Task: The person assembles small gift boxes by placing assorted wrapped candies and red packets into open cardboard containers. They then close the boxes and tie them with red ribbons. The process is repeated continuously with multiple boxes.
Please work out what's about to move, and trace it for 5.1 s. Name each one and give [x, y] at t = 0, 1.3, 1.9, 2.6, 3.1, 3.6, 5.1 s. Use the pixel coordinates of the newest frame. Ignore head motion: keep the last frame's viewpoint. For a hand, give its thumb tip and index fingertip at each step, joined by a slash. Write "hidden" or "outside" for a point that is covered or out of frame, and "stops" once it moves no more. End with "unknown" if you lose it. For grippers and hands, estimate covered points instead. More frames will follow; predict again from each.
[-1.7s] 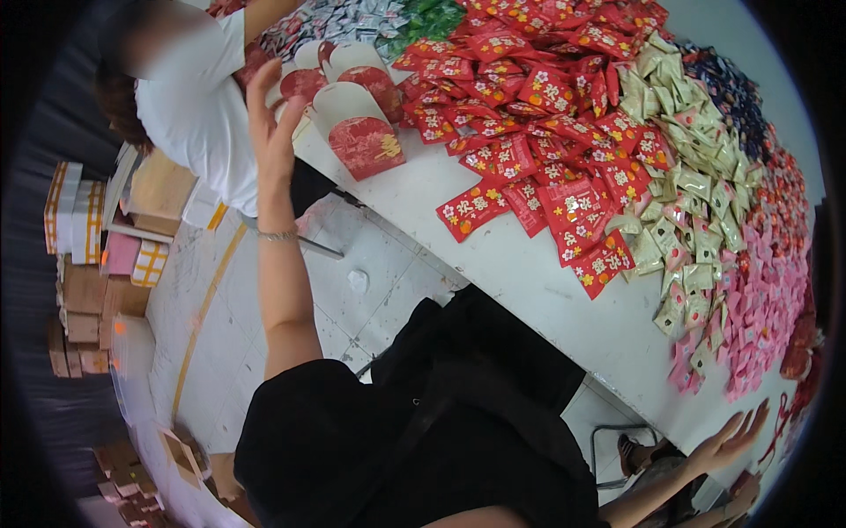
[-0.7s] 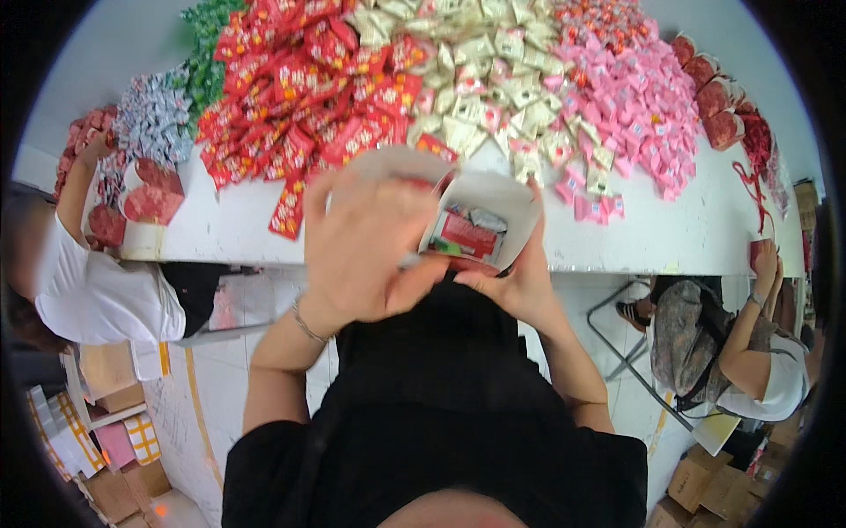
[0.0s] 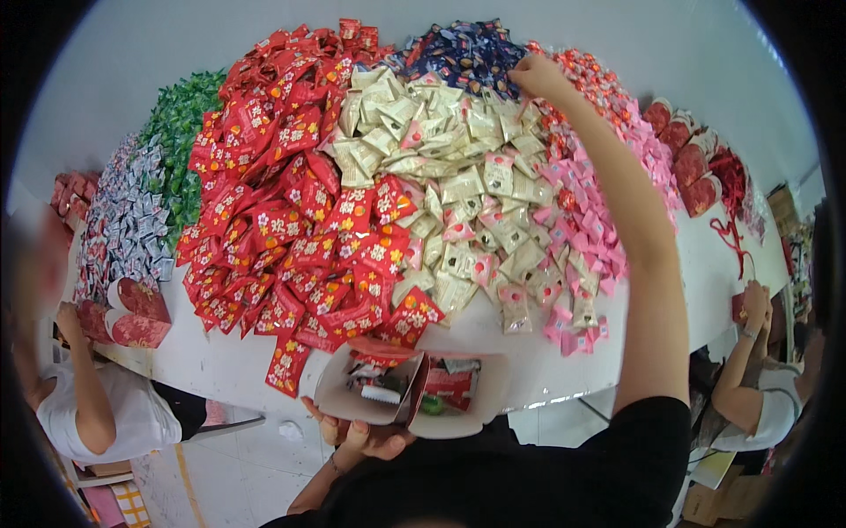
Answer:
red cardboard gift box: [456, 392] [468, 390] [464, 390] [455, 385] [453, 378] [438, 360] [497, 352]
red cardboard gift box: [369, 384] [376, 389] [370, 382] [363, 376] [362, 364] [360, 362] [380, 345]
dark blue wrapped candies: [514, 74] [506, 17] [538, 76] hidden hidden hidden hidden
orange-red wrapped candies: hidden hidden hidden [551, 90] [597, 104] [611, 151] hidden
left hand: [417, 432]/[400, 436] [393, 433]/[363, 432] [391, 429]/[355, 420] [398, 434]/[362, 416] [402, 427]/[365, 408] [391, 427]/[356, 415] [453, 406]/[437, 394]
right hand: [507, 83]/[514, 82] [505, 3]/[492, 3] [541, 81]/[556, 76] [551, 104]/[543, 93] [599, 89]/[589, 76] [608, 174]/[598, 161] [514, 391]/[522, 312]

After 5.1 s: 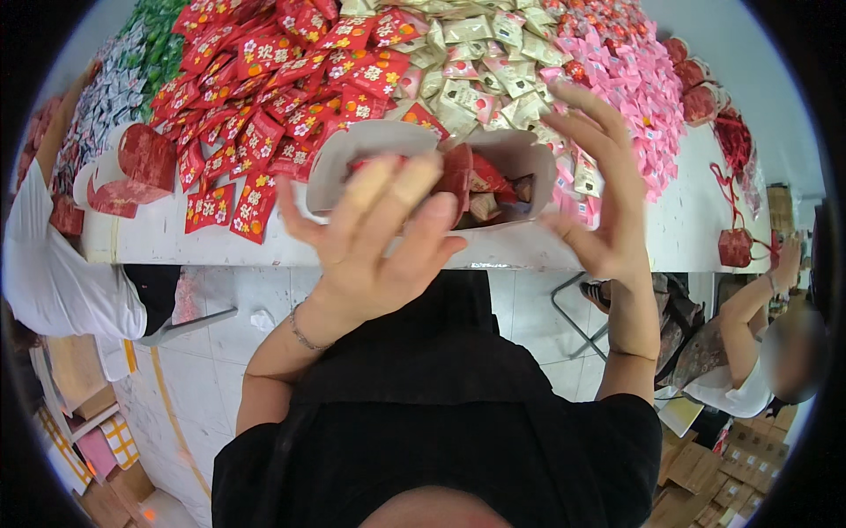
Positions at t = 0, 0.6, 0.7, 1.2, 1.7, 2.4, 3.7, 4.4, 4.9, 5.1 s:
red cardboard gift box: [505, 182] [468, 202] [461, 190] [422, 208] [357, 255] [508, 211] stops
red cardboard gift box: [370, 161] [391, 194] [385, 189] [353, 196] [318, 237] [413, 197] stops
red satin ribbon: [724, 185] [724, 185] [724, 185] [724, 185] [729, 188] [606, 308] [448, 338] [579, 359] [643, 339] [586, 351]
red satin ribbon: hidden hidden hidden hidden [730, 202] [526, 283] [411, 290] [416, 309] [413, 298] [412, 294]
pink wrapped candy: hidden [432, 213] [427, 201] [386, 217] [409, 212] [467, 201] stops
red floral snack packet: [489, 176] [459, 193] [452, 181] [411, 193] [436, 192] [495, 191] stops
left hand: [453, 230]/[439, 201] [416, 259]/[315, 178] [412, 249]/[316, 179] [328, 242]/[256, 216] [277, 254]/[228, 244] [538, 373]/[567, 346] [366, 284]/[370, 278] [498, 286]/[497, 272] [511, 303]/[504, 295] [513, 340]/[519, 301]
right hand: [527, 220]/[546, 114] [464, 253]/[545, 176] [455, 246]/[534, 168] [674, 182]/[688, 184] [697, 159]/[707, 165] [560, 376]/[569, 364] [625, 323]/[631, 283] [630, 403]/[626, 400] [728, 354]/[733, 337] [680, 260]/[657, 240]

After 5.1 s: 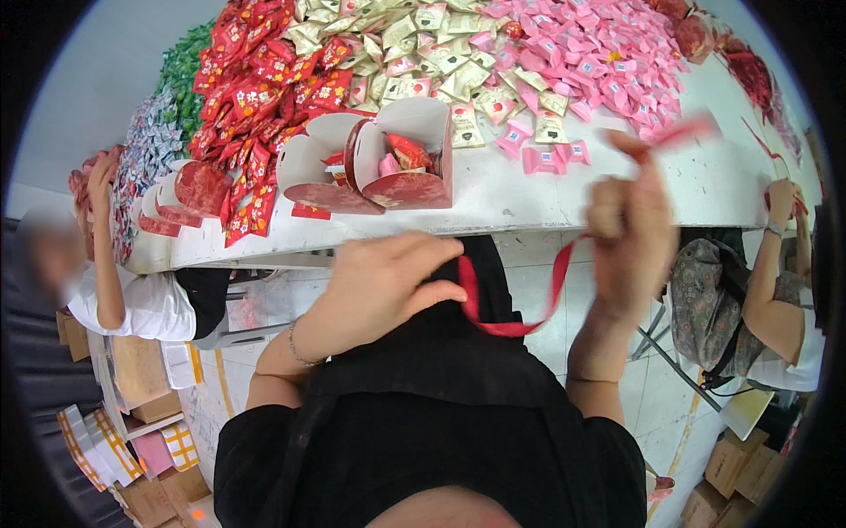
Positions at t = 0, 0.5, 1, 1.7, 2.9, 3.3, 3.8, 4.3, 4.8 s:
red cardboard gift box: [404, 158] [404, 158] [421, 159] [426, 161] [412, 159] [411, 171] [398, 172] stops
red satin ribbon: [549, 306] [486, 135] [490, 118] [467, 115] [421, 114] [392, 177] [309, 150] [319, 148] [324, 154]
left hand: [459, 295]/[456, 250] [445, 137]/[436, 82] [412, 105]/[412, 99] [431, 115]/[426, 108] [359, 110]/[347, 96] [364, 160]/[360, 147] [339, 164]/[348, 147] [334, 152]/[348, 144] [340, 152]/[351, 144]
right hand: [653, 168]/[610, 151] [518, 147]/[494, 166] [502, 128]/[491, 135] [480, 121]/[479, 145] [433, 96]/[439, 101] [409, 123]/[417, 118] [407, 130]/[406, 122] [406, 118]/[405, 123] [412, 123]/[407, 130]

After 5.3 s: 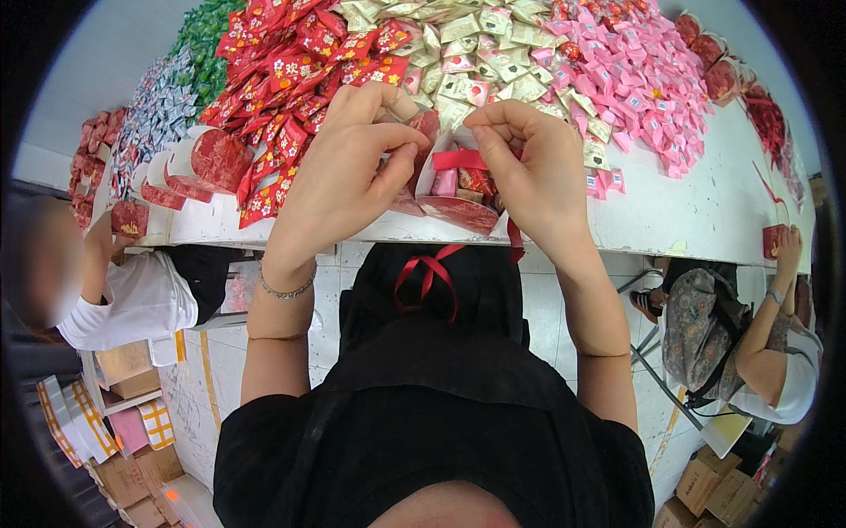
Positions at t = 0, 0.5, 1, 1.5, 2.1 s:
red satin ribbon: [460, 160] [459, 154] [457, 155] [492, 161] [460, 148]
left hand: [408, 152]/[417, 143] [410, 152]/[419, 139] [418, 162]/[422, 139] [434, 152]/[424, 151] [422, 152]/[423, 141]
right hand: [482, 130]/[475, 128] [478, 122]/[470, 124] [471, 126]/[465, 126] [465, 147]/[459, 144] [483, 138]/[466, 111]

